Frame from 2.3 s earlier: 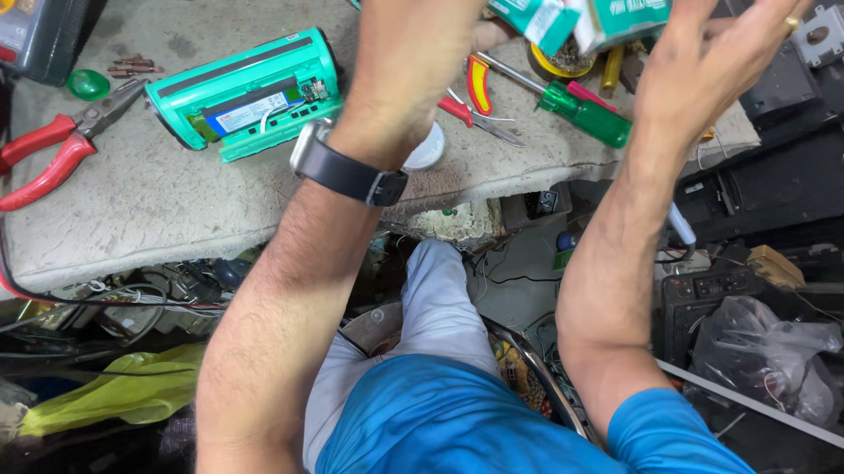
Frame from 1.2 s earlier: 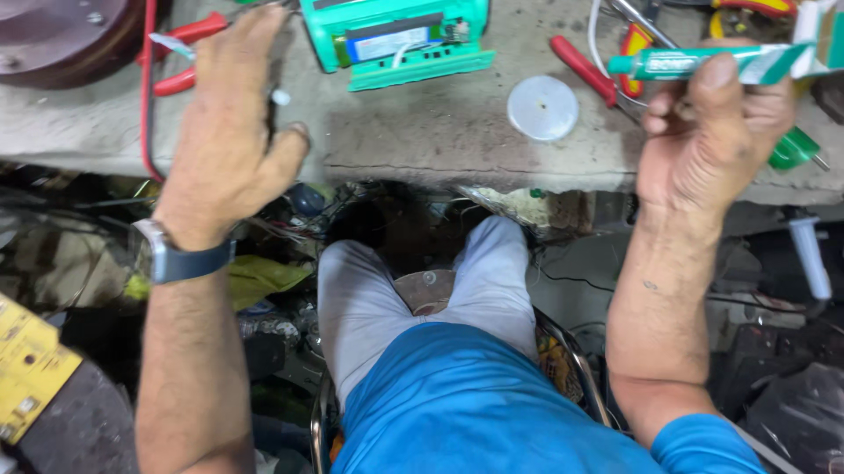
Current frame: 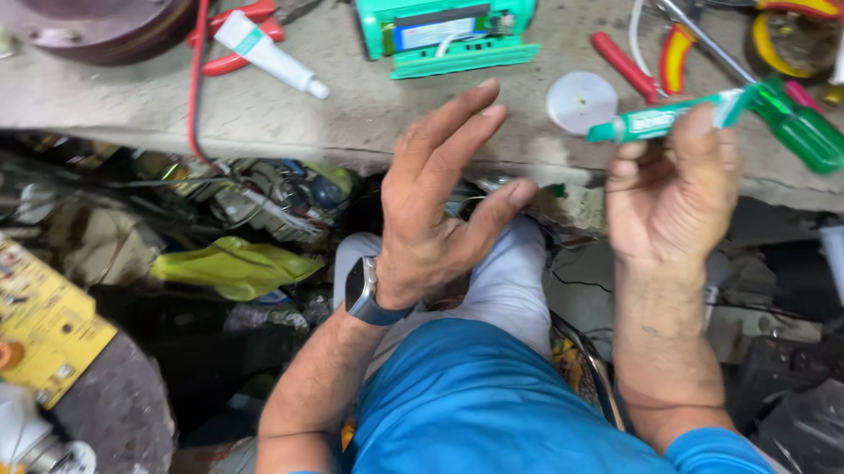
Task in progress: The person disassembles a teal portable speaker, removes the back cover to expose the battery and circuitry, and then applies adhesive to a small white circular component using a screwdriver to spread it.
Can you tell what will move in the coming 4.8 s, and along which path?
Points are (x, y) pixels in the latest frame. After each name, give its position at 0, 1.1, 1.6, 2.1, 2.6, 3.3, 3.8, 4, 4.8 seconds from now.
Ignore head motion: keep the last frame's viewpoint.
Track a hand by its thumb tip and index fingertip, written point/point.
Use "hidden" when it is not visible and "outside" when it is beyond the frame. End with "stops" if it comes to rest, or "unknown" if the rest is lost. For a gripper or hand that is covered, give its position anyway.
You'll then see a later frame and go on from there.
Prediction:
green Bond Tite adhesive tube: (675, 118) (719, 56) (709, 62) (707, 63) (689, 73) (689, 70) (702, 56) (696, 62) (729, 101)
small green tube cap: (600, 133) (635, 61) (639, 68) (588, 107) hidden hidden hidden hidden (581, 121)
left hand: (526, 203)/(487, 119) (657, 75)/(639, 56) (654, 68)/(621, 77) (590, 117)/(586, 98) (568, 156)/(589, 119) (568, 156)/(592, 118) (572, 159)/(592, 117) (573, 158)/(592, 119) (578, 127)/(581, 108)
right hand: (708, 113)/(681, 124) (750, 51)/(715, 42) (734, 57)/(705, 49) (742, 44)/(718, 56) (722, 46)/(700, 64) (710, 48)/(700, 58) (724, 33)/(714, 44) (711, 39)/(702, 56) (807, 86)/(768, 82)

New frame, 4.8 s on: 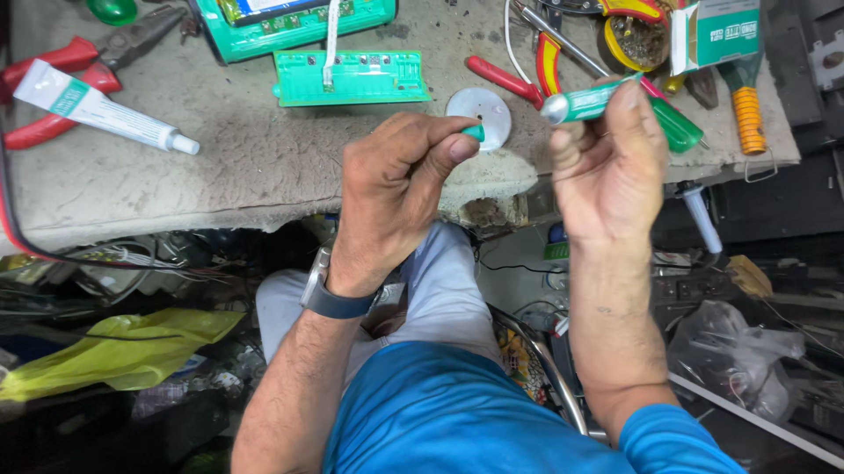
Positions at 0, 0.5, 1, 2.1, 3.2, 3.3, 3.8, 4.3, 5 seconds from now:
green Bond Tite adhesive tube: (591, 101) (544, 136) (526, 140) (521, 145) (609, 46) stops
white Bond Tite adhesive tube: (103, 111) (103, 111) (103, 111) (103, 111) (119, 105) (147, 116) (340, 181) (473, 208) (529, 177)
small green tube cap: (473, 133) (464, 135) (459, 139) (462, 149) (579, 27) stops
small white tube cap: (186, 145) (186, 145) (186, 145) (186, 145) (190, 131) (191, 121) (309, 162) (443, 224) (471, 185)
left hand: (474, 145)/(473, 126) (461, 145)/(463, 134) (454, 157)/(458, 134) (435, 179)/(456, 145) (133, 137)/(158, 114) (148, 129)/(154, 104) (329, 188)/(269, 117) (442, 241)/(448, 201) (479, 202)/(465, 175)
right hand: (646, 85)/(616, 83) (552, 141)/(565, 123) (546, 136)/(545, 128) (536, 139)/(531, 135) (637, 55)/(657, 46) (633, 75)/(648, 71) (432, 231)/(398, 194) (502, 195)/(476, 191) (545, 181)/(522, 169)

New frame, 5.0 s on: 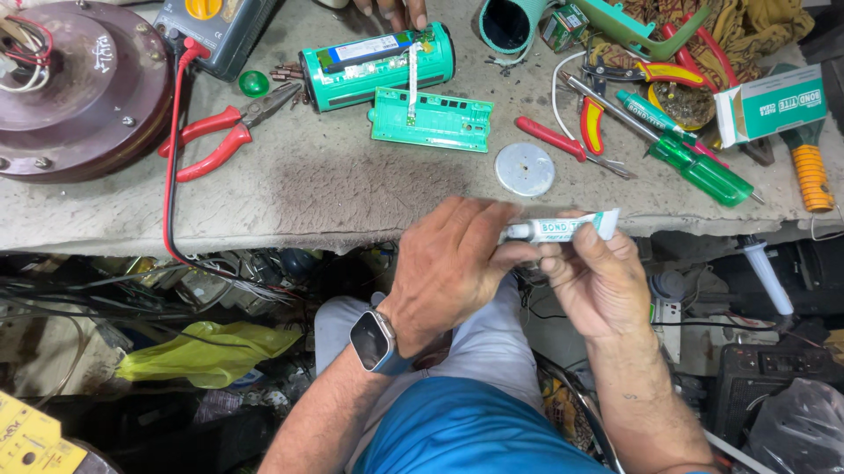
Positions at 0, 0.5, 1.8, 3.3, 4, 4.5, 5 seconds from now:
white Bond Tite adhesive tube: (570, 228) (611, 211) (619, 131) (604, 130) (610, 122) (597, 124) (600, 123)
small white tube cap: (517, 232) (551, 215) (558, 144) hidden hidden hidden hidden
left hand: (522, 247)/(509, 223) (550, 233)/(541, 204) (560, 119)/(543, 166) (517, 176)/(530, 159) stops
right hand: (590, 232)/(568, 221) (628, 218)/(610, 206) (643, 129)/(625, 122) (615, 118)/(608, 126) (608, 110)/(609, 120) (598, 118)/(601, 124) (596, 114)/(600, 119)

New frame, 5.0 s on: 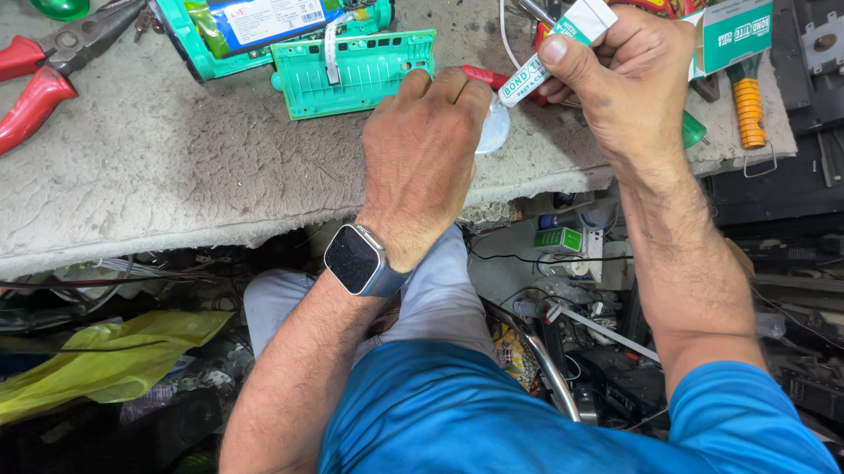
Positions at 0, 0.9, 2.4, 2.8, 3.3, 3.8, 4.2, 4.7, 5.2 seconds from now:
white Bond Tite adhesive tube: (554, 57) (561, 53) (556, 65) (669, 8) (554, 72) (561, 109) (571, 125) (571, 145) (567, 165)
small white tube cap: hidden hidden hidden (491, 90) (462, 80) (471, 92) (482, 105) (486, 120) (483, 135)
left hand: (459, 124)/(473, 100) (460, 122)/(473, 99) (454, 126)/(473, 98) (481, 97)/(481, 78) (454, 78)/(464, 79) (467, 98)/(476, 79) (482, 109)/(490, 93) (495, 110)/(479, 122) (494, 114)/(475, 140)
right hand: (549, 45)/(551, 51) (559, 36)/(560, 44) (548, 55)/(552, 55) outside (568, 71)/(590, 42) (564, 115)/(591, 108) (569, 129)/(597, 118) (566, 148)/(592, 138) (557, 169)/(585, 162)

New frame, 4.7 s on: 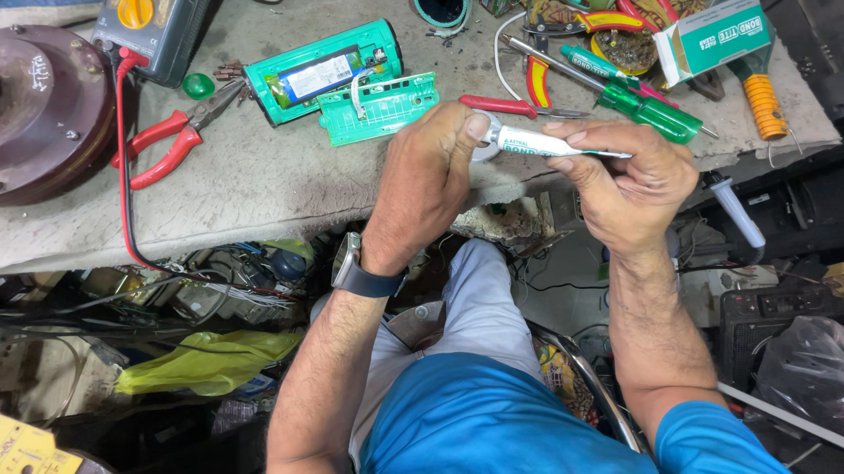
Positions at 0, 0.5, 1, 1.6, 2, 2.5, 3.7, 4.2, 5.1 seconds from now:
white Bond Tite adhesive tube: (554, 145) (552, 162) (556, 155) (547, 185) (567, 187) (557, 201) (577, 52) stops
small white tube cap: (483, 134) (483, 148) (498, 141) (498, 168) (511, 179) (524, 189) (541, 43) stops
left hand: (482, 123)/(476, 136) (481, 126)/(476, 151) (489, 144)/(502, 126) (491, 176)/(505, 156) (482, 204)/(521, 163) (469, 216)/(503, 163) (307, 225)/(285, 196) (289, 225)/(269, 225) unknown
right hand: (556, 151)/(576, 139) (549, 168)/(570, 159) (561, 160)/(576, 143) (560, 190)/(564, 182) (573, 211)/(572, 181) (589, 190)/(576, 184) (617, 126)/(622, 119) (619, 118)/(627, 109) (695, 196)/(684, 181)

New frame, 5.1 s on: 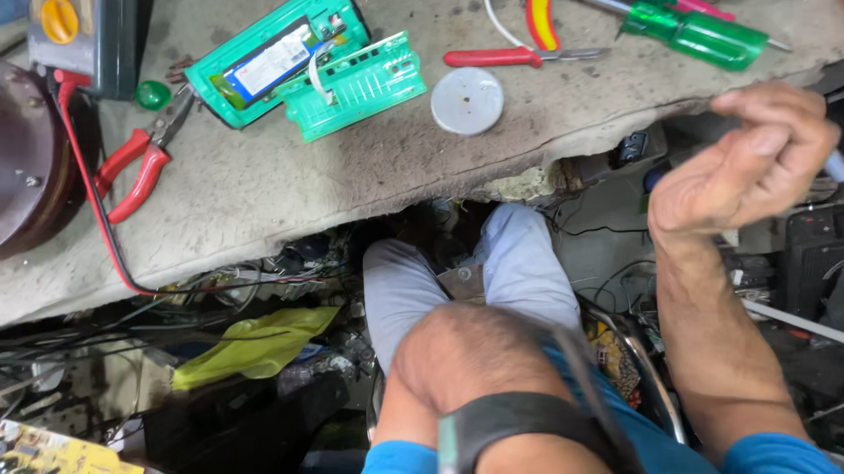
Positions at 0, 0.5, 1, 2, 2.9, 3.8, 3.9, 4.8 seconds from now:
small pink screwdriver: (703, 8) hidden hidden (563, 221) (401, 245) (432, 261) (448, 270) (590, 204)
right hand: (762, 130)/(745, 109) (748, 154)/(751, 144) (704, 77)/(700, 62) (523, 215)/(522, 200) (380, 231)/(376, 217) (431, 224)/(417, 226) (446, 230)/(435, 227) (527, 229)/(533, 210)

